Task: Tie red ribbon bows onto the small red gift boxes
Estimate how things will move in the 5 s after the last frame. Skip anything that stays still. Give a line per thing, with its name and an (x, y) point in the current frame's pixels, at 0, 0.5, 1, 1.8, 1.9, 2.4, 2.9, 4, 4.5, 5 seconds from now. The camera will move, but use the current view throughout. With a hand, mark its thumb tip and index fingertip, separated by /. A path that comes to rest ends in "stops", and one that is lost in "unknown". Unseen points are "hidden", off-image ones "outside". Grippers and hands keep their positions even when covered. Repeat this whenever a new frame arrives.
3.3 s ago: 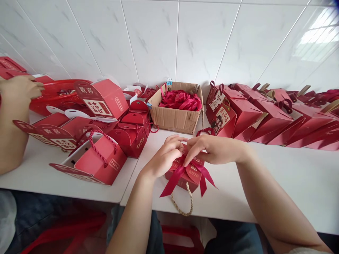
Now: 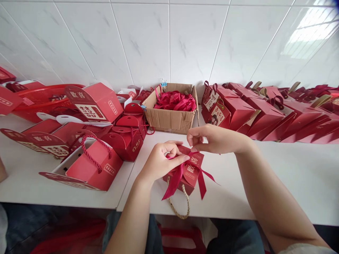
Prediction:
red gift box with gold rope handle: (184, 174) (185, 174) (183, 175) (183, 173) (183, 172) (181, 172) (178, 173) (179, 170) stops
red satin ribbon bow: (188, 157) (187, 158) (184, 160) (185, 159) (183, 158) (180, 160) (176, 161) (181, 156) (182, 158) (178, 156)
left hand: (187, 157)/(167, 157) (186, 149)/(171, 160) (184, 150)/(166, 156) (185, 158)/(166, 161) (183, 153)/(166, 159) (175, 141)/(175, 152) (176, 144)/(174, 155) (178, 153)/(177, 155) (176, 158)/(175, 162) (173, 149)/(171, 140)
right hand: (195, 149)/(193, 148) (198, 151)/(189, 155) (192, 156)/(188, 158) (195, 151)/(197, 154) (195, 152)/(198, 155) (180, 157)/(181, 157) (175, 157)/(181, 159) (189, 154)/(199, 154) (190, 149)/(194, 145) (190, 145)/(191, 143)

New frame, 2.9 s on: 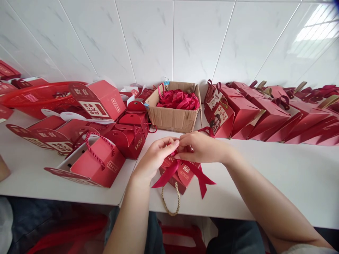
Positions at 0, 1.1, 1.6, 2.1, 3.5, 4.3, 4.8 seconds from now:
red satin ribbon bow: (179, 159) (184, 155) (185, 156) (182, 155) (176, 158) (178, 158) (179, 158)
left hand: (180, 142)/(177, 153) (181, 152)/(180, 154) (179, 157)/(178, 160) (177, 148)/(174, 138) (175, 141)/(177, 142) (170, 140)/(172, 144) (167, 159)/(169, 149)
right hand: (177, 156)/(184, 158) (192, 152)/(202, 153) (193, 148)/(197, 144) (193, 144)/(194, 142) (175, 157)/(182, 160) (189, 143)/(191, 146) (196, 171)/(207, 183)

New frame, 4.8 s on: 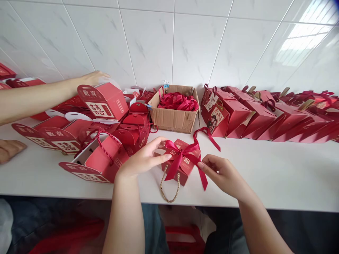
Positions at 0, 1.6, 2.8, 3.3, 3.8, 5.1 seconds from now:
red gift box with gold rope handle: (180, 163) (289, 150) stops
red satin ribbon bow: (182, 153) (297, 134) stops
small red gift box: (104, 102) (104, 102) (115, 88) (178, 150) (179, 150) (184, 148)
long red satin ribbon: (206, 134) (206, 134) hidden (264, 133) (230, 145) (214, 148)
left hand: (172, 153)/(173, 145) (187, 177)/(189, 161) (118, 94)/(72, 48) (174, 159)/(176, 138) (178, 143)/(181, 147) (186, 136)/(187, 141)
right hand: (198, 164)/(207, 174) (234, 165)/(229, 153) unknown

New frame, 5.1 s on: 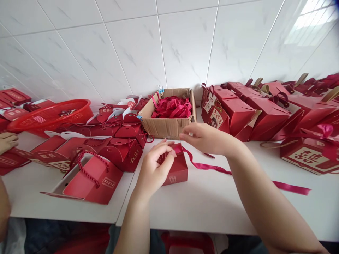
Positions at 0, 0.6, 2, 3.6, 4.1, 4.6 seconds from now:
small red gift box: (174, 166) (172, 167) (170, 170) stops
long red satin ribbon: (207, 167) (197, 162) (199, 169) (184, 160) (181, 159) (168, 163)
left hand: (175, 152)/(176, 157) (158, 147)/(157, 144) (152, 152)/(149, 148) (125, 144)/(127, 150) (118, 150)/(124, 152) (106, 148)/(112, 151)
right hand: (181, 136)/(191, 145) (170, 141)/(178, 147) (167, 150)/(168, 154) unknown

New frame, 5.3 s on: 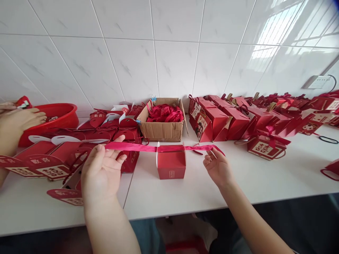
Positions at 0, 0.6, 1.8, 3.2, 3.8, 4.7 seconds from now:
long red satin ribbon: (171, 148) (157, 150) (181, 142) (194, 123) (190, 112) (192, 112)
left hand: (104, 144)/(107, 149) (82, 150)/(81, 154) (134, 102)/(130, 99) (168, 90)/(161, 84) (190, 98)/(187, 99) (191, 109)/(191, 114)
right hand: (212, 149)/(214, 151) (208, 137)/(210, 135) (189, 112)/(193, 117) (203, 91)/(195, 102) (188, 103)/(184, 105) (194, 93)/(190, 110)

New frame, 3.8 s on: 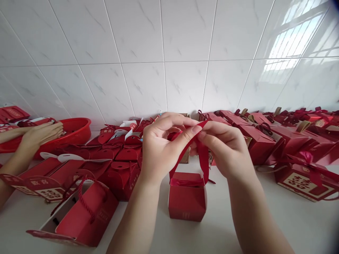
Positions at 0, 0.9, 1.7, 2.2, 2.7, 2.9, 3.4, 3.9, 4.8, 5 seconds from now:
long red satin ribbon: (201, 145) (203, 142) (189, 143) (187, 140) (187, 135) (188, 136) (188, 142) (187, 135) (187, 171) (185, 173)
left hand: (200, 126)/(197, 127) (201, 139)/(202, 144) (183, 143)/(188, 153) (184, 142)/(186, 145) (179, 136)/(181, 135) (180, 138)/(182, 135) (182, 144)/(186, 141) (178, 138)/(183, 133) (144, 160)/(133, 158) unknown
right hand: (199, 133)/(193, 135) (206, 118)/(200, 138) (195, 138)/(211, 154) (195, 134)/(196, 149) (204, 122)/(196, 134) (203, 121)/(199, 135) (199, 126)/(205, 142) (205, 123)/(206, 141) (240, 167)/(231, 173) (244, 177)/(235, 180)

